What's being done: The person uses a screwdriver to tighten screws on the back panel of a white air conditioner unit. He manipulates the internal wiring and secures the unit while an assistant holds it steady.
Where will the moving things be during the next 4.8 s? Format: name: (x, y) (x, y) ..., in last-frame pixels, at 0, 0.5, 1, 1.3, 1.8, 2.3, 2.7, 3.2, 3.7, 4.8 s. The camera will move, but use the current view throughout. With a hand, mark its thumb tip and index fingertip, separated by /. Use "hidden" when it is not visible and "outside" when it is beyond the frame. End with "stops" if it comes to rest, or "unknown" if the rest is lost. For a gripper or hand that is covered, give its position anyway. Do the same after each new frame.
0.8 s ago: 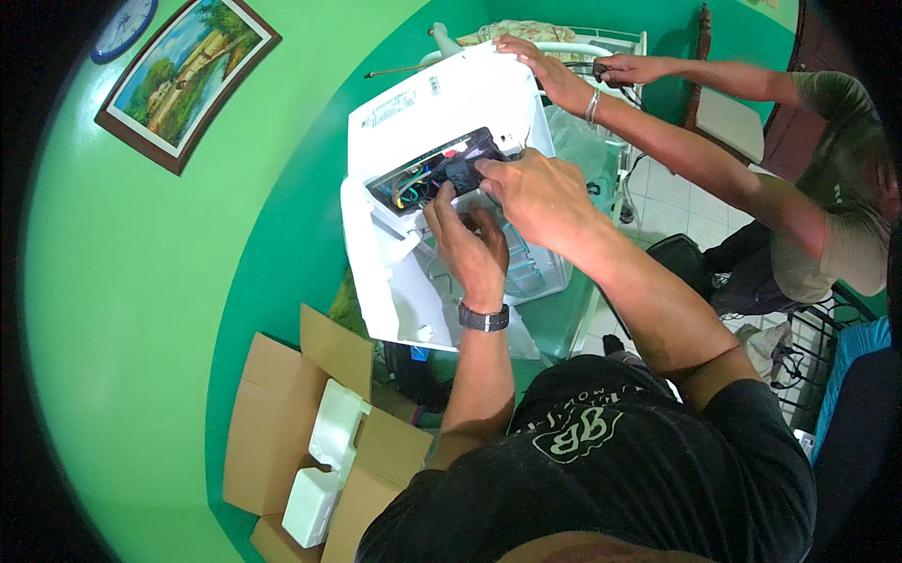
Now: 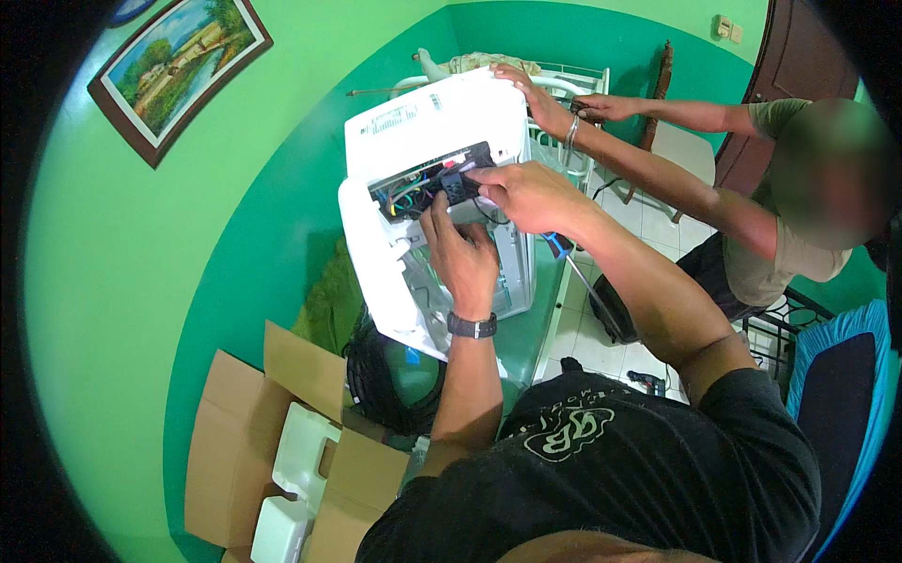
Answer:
blue and black screwdriver: (569, 258) (528, 290) (472, 331) (467, 299) (467, 299) (483, 286) (479, 287) (480, 317) (455, 311) (462, 311)
left hand: (467, 226)/(441, 193) (476, 222)/(442, 194) (479, 244)/(463, 228) (470, 221)/(451, 207) (465, 221)/(450, 211) (469, 216)/(447, 203) (464, 218)/(439, 205) (466, 217)/(453, 203) (457, 218)/(444, 208) (465, 217)/(438, 212)
right hand: (484, 193)/(471, 180) (483, 217)/(474, 173) (473, 458)/(449, 458) (469, 412)/(466, 397) (470, 403)/(472, 389) (517, 405)/(513, 379) (520, 410)/(496, 390) (503, 313)/(488, 280) (485, 231)/(474, 207) (475, 224)/(470, 191)

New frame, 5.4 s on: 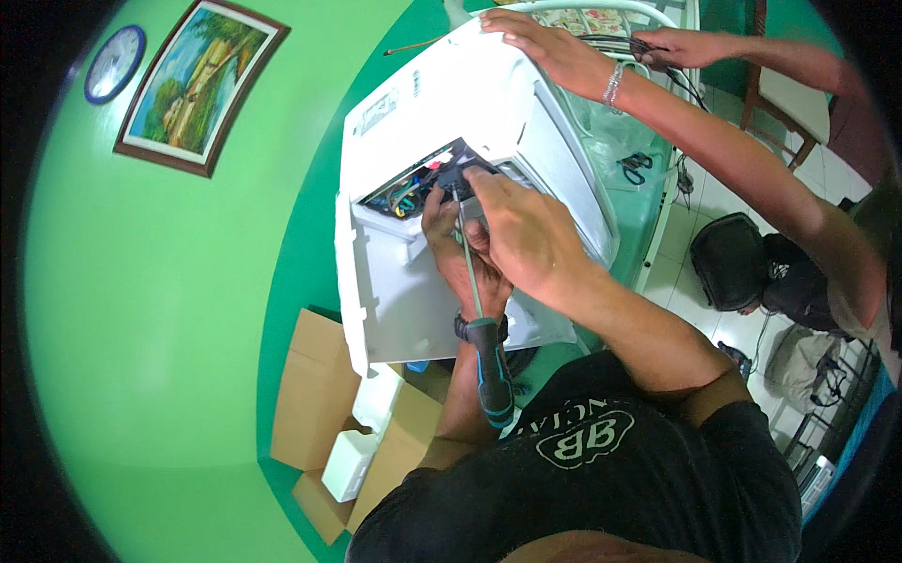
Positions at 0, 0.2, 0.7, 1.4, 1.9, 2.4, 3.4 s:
blue and black screwdriver: (481, 324) (495, 312) (501, 303) (487, 318) (488, 311) (485, 308) (483, 299)
left hand: (476, 214)/(455, 201) (491, 205)/(458, 195) (487, 206)/(462, 191) (485, 213)/(470, 198) (485, 204)/(470, 191) (482, 198)/(464, 185) (480, 184)/(455, 168)
right hand: (478, 223)/(477, 179) (489, 216)/(483, 168) (500, 212)/(476, 162) (511, 419)/(492, 418) (512, 414)/(494, 423) (504, 400)/(468, 422) (500, 398)/(456, 425)

